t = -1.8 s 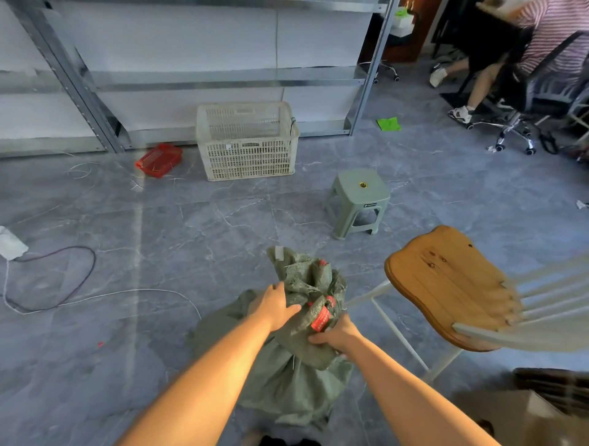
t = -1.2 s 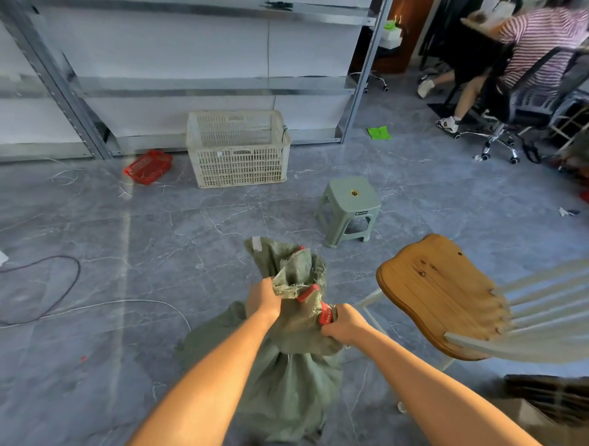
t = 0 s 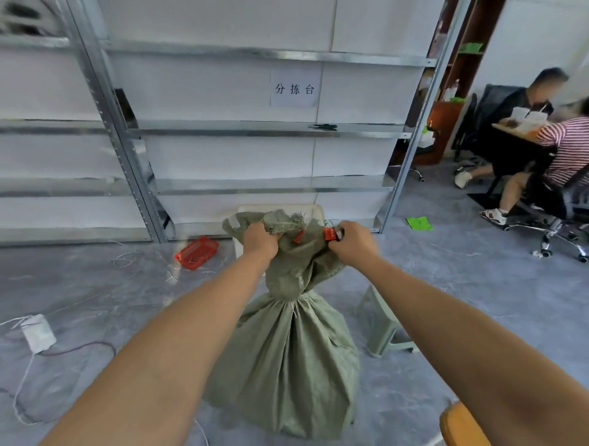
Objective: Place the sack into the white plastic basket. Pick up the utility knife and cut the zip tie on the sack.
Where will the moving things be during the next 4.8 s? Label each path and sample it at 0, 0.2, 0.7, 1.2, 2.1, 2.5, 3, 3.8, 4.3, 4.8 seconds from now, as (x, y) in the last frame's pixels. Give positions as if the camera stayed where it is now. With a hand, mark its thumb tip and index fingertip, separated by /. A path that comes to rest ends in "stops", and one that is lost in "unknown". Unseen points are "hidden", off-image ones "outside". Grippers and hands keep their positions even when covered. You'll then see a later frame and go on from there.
green woven sack: (287, 340) (284, 307) (278, 266) (287, 254) (286, 267) (284, 260) stops
white zip tie: (289, 298) (285, 262) (282, 217) (284, 210) stops
red label: (329, 234) (317, 203) (302, 171) (298, 171) stops
left hand: (280, 228)/(276, 232) (277, 199)/(275, 203) (277, 172)/(277, 175) (280, 173)/(279, 176) (279, 166)/(275, 166) (289, 149)/(286, 151) (322, 134)/(318, 133) (334, 124)/(329, 123) (329, 128)/(325, 127) (324, 129)/(320, 128)
right hand: (334, 242)/(340, 243) (321, 212)/(325, 210) (304, 176)/(306, 173) (299, 173)/(302, 171) (294, 168)/(296, 168) (303, 157)/(305, 156) (332, 137)/(336, 134) (342, 124)/(342, 121) (330, 127)/(328, 121) (330, 130)/(329, 126)

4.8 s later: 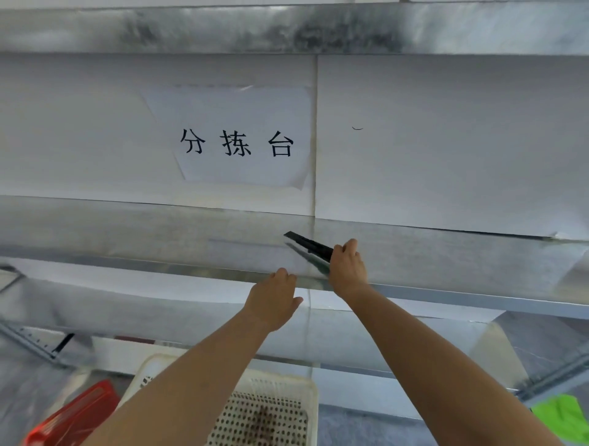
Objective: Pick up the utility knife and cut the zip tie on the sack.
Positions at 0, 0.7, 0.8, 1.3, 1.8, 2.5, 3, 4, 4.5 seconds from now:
green and black utility knife: (318, 249) (188, 410) outside hidden hidden outside outside outside outside
left hand: (303, 289)/(295, 273) outside/(124, 437) outside unknown
right hand: (336, 268)/(338, 251) (181, 421)/(191, 418) outside unknown

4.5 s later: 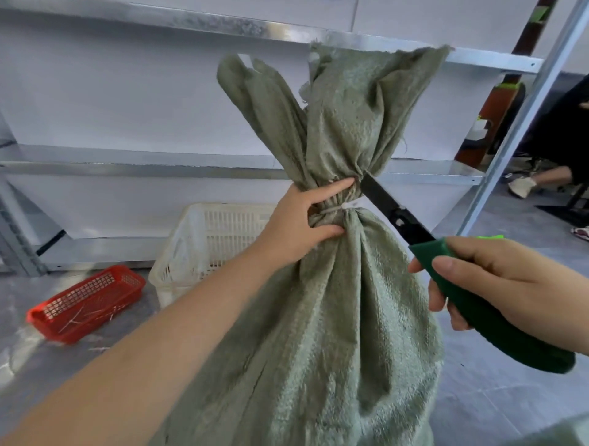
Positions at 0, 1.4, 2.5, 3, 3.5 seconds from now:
green woven sack: (331, 294) (346, 334) (344, 350) (346, 346) (340, 348)
green and black utility knife: (446, 267) (422, 297) (554, 272) (439, 280) (430, 274)
white zip tie: (348, 205) (348, 205) (367, 279) hidden hidden
left hand: (348, 226)/(352, 167) (394, 267)/(386, 215) (380, 291)/(372, 261) (372, 270)/(368, 253) (350, 261)/(339, 269)
right hand: (461, 257)/(408, 279) (415, 301)/(429, 326) (532, 239)/(516, 267) (401, 280)/(412, 275) (387, 274)/(403, 262)

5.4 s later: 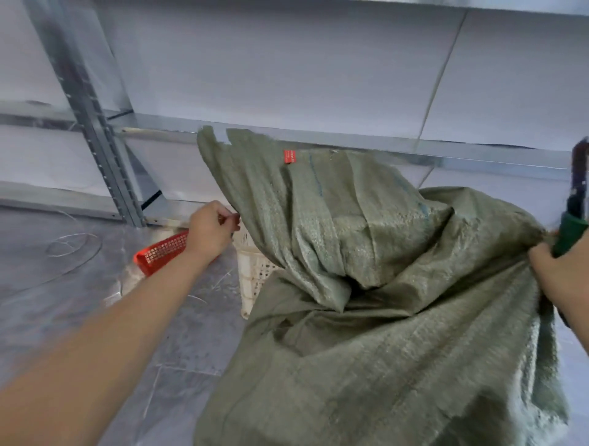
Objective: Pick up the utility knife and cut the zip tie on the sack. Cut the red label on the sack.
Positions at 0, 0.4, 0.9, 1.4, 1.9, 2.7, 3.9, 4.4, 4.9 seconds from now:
green woven sack: (387, 308) (381, 312) (381, 317) (370, 292) stops
green and black utility knife: (573, 225) (530, 208) (436, 212) (216, 247) (181, 270) (244, 272) outside outside outside
white zip tie: hidden hidden (354, 204) (203, 253) (161, 229) hidden hidden hidden hidden
red label: (289, 156) (316, 163) (319, 164) stops
left hand: (229, 216)/(231, 223) (274, 205)/(274, 213) (349, 200)/(346, 208) (201, 253)/(196, 254) (173, 248)/(160, 233) (212, 252)/(214, 257) outside outside outside
right hand: (529, 249)/(548, 247) (505, 233)/(527, 223) (378, 222)/(380, 220) (239, 254)/(251, 254) (220, 287)/(228, 285) (240, 259)/(248, 264) outside outside outside

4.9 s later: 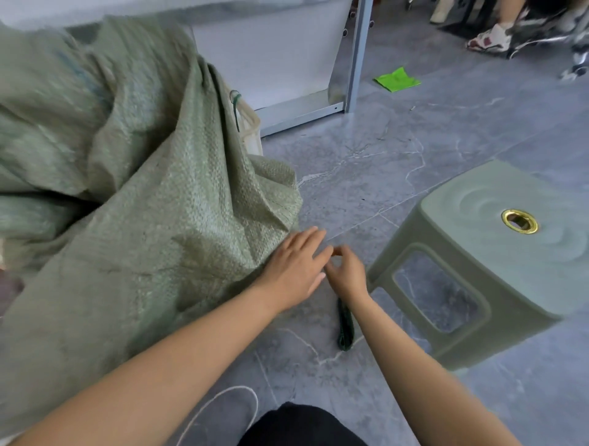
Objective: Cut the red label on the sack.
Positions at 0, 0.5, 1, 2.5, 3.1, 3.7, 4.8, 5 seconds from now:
green woven sack: (133, 211) (133, 211) (129, 226) (117, 227) (138, 224) (188, 261) (165, 244) (153, 238)
green and black utility knife: (344, 324) (344, 324) (344, 324) (344, 324) (344, 324) (344, 324) (331, 192) (196, 37)
red label: outside outside outside outside outside (151, 186) (150, 138) (136, 106)
left hand: (313, 300)/(319, 269) (211, 73)/(204, 26) outside outside outside (148, 213)/(148, 189) (142, 157)/(117, 80) (126, 134)/(113, 85)
right hand: (324, 257)/(327, 257) (207, 75)/(222, 53) (101, 89)/(162, 29) outside (166, 135)/(152, 121) (316, 187)/(310, 190) (333, 205)/(329, 197) (257, 121)/(237, 82)

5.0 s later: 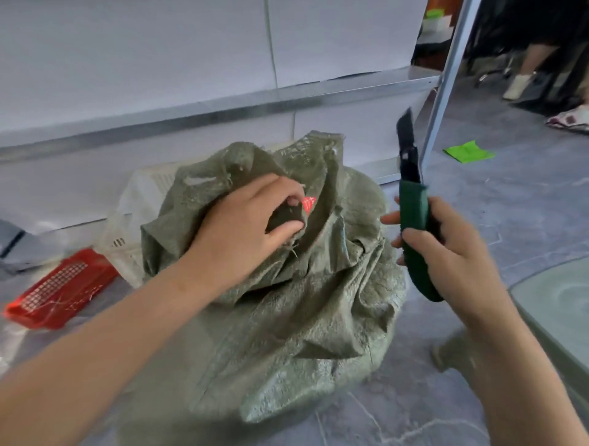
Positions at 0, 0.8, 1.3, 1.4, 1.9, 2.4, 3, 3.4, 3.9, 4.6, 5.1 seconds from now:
green woven sack: (276, 290) (215, 279) (182, 267) (169, 266) (200, 274) (209, 278) (205, 282) (224, 282) (173, 284) (234, 297) (220, 288)
green and black utility knife: (414, 207) (121, 86) outside outside (36, 147) (22, 132) (90, 161) (128, 43) (117, 117) (128, 157) (82, 198)
red label: (308, 204) (178, 176) (134, 178) (121, 176) (143, 195) (67, 154) (156, 167) (291, 23) (196, 117) (177, 150) (230, 199)
left hand: (300, 223)/(302, 193) (161, 219)/(151, 111) (131, 233)/(105, 118) (116, 236)/(97, 114) (146, 241)/(126, 150) (90, 184)/(60, 65) (144, 187)/(133, 189) (134, 222)/(124, 219) (69, 203)/(103, 263) (141, 242)/(153, 225) (124, 298)/(138, 281)
right hand: (396, 224)/(392, 201) (191, 116)/(185, 113) (234, 140)/(211, 137) (241, 140)/(219, 138) (200, 177)/(176, 181) (209, 174)/(192, 178) (212, 193)/(191, 177) (302, 105)/(291, 102) (236, 154)/(223, 150) (216, 184)/(220, 185) (248, 240)/(266, 238)

